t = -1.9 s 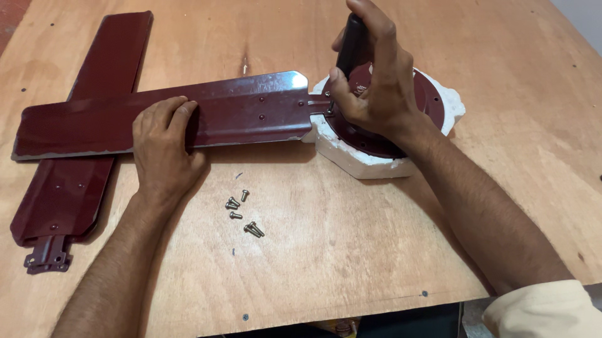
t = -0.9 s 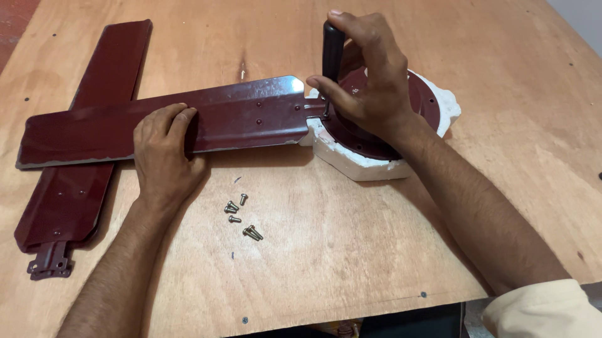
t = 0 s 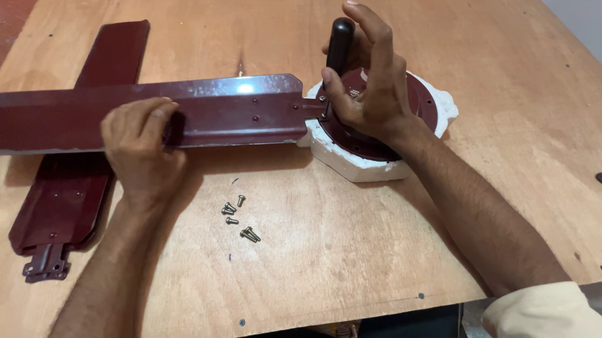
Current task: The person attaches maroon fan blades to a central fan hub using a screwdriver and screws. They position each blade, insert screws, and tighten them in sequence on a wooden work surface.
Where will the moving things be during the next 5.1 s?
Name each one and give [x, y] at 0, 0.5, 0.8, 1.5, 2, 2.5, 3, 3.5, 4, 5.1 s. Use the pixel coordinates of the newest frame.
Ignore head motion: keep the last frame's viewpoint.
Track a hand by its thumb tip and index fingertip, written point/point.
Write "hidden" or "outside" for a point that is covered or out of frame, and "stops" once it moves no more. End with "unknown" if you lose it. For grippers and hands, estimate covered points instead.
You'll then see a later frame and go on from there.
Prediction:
maroon fan blade: [152, 115] [167, 121] [167, 119] [159, 118] [164, 122] stops
left hand: [168, 124]/[176, 112] [172, 134]/[179, 122] [169, 130]/[175, 122] [163, 129]/[175, 124] [169, 130]/[177, 126] [173, 132]/[175, 127] stops
right hand: [323, 66]/[348, 12] [308, 70]/[343, 10] [330, 65]/[346, 13] [323, 71]/[336, 18] [332, 66]/[345, 13] [330, 64]/[348, 11] [328, 59]/[350, 9] [327, 58]/[353, 5] [320, 66]/[347, 21] [334, 65]/[344, 4]

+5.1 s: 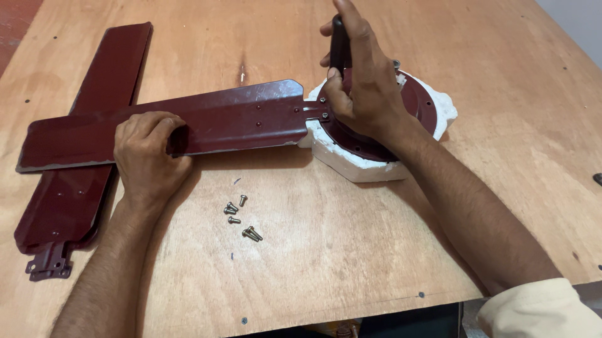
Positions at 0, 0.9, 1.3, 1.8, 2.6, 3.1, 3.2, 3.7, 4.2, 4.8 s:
black-handled screwdriver: [338, 51] [328, 57] [328, 58] [331, 54] [334, 58] [337, 56] [340, 58] [331, 63] [333, 57] [328, 54]
right hand: [335, 69]/[345, 11] [317, 70]/[333, 19] [321, 73]/[337, 20] [313, 79]/[340, 18] [318, 69]/[339, 15] [325, 68]/[348, 15] [329, 70]/[347, 17] [316, 73]/[344, 21] [317, 72]/[343, 20] [311, 77]/[346, 12]

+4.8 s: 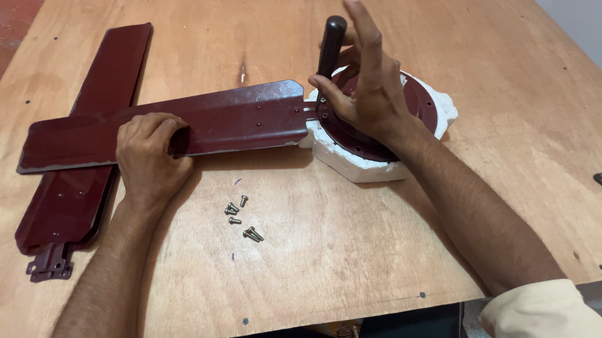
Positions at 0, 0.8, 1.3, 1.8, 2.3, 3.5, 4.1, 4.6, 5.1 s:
right hand: [313, 76]/[348, 11] [318, 81]/[338, 18] [323, 73]/[338, 20] [324, 75]/[342, 19] [327, 78]/[342, 21] [310, 81]/[333, 15] [313, 80]/[336, 19] [322, 73]/[351, 18] [316, 77]/[338, 24]

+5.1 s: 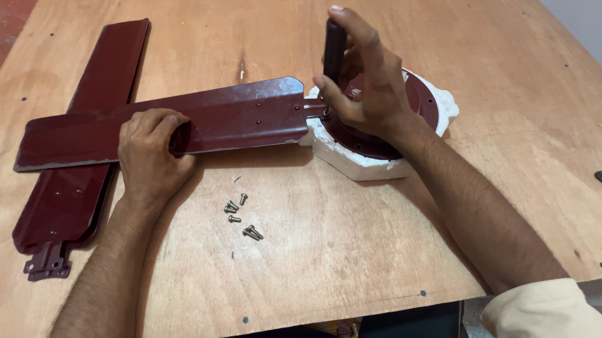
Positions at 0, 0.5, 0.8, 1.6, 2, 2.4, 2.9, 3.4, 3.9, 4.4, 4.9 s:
black-handled screwdriver: [333, 56] [334, 56] [338, 52] [345, 56] [333, 60] [334, 52] [335, 52] [330, 49] [336, 51] [347, 58] [343, 58]
right hand: [316, 74]/[338, 20] [322, 75]/[342, 15] [331, 66]/[348, 12] [321, 64]/[353, 13] [318, 76]/[344, 19] [326, 69]/[351, 9] [329, 70]/[351, 10] [332, 73]/[351, 8] [321, 70]/[348, 7] [327, 63]/[348, 8] [329, 68]/[347, 13]

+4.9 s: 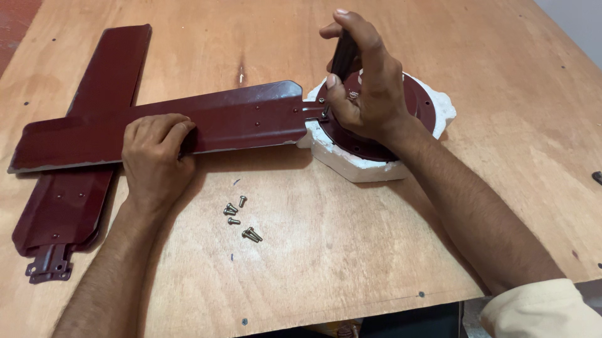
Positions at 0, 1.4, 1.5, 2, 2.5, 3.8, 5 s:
left hand: [179, 136]/[189, 128] [188, 140]/[187, 129] [187, 141]/[187, 129] [185, 140]/[186, 129] [185, 141]/[187, 130] [185, 143]/[187, 131] [328, 114]/[324, 95]
right hand: [328, 71]/[345, 17] [320, 74]/[359, 12] [324, 71]/[363, 10] [326, 72]/[357, 15] [325, 69]/[351, 16] [329, 75]/[348, 18] [344, 82]/[359, 20]

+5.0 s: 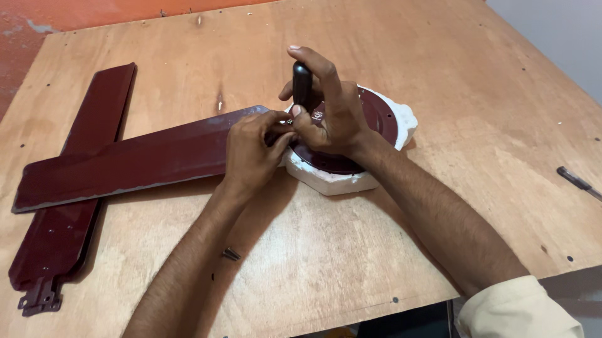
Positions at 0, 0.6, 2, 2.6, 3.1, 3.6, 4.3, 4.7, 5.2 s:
black-handled screwdriver: [301, 89] [301, 90] [287, 86] [286, 87] [284, 83] [283, 83] [286, 83] stops
small metal screw: [293, 132] hidden hidden hidden [224, 223] stops
left hand: [294, 135]/[288, 117] [250, 144]/[242, 125] [233, 201]/[228, 211] [239, 205]/[225, 179] [221, 190]/[191, 177] [220, 190]/[191, 179] [224, 192]/[190, 185] stops
right hand: [301, 105]/[303, 50] [298, 104]/[302, 51] [278, 95]/[293, 53] [275, 101]/[285, 56] [284, 99]/[286, 57] [281, 100]/[282, 54] [284, 96]/[282, 52] [277, 101]/[283, 56] [277, 99]/[282, 53]

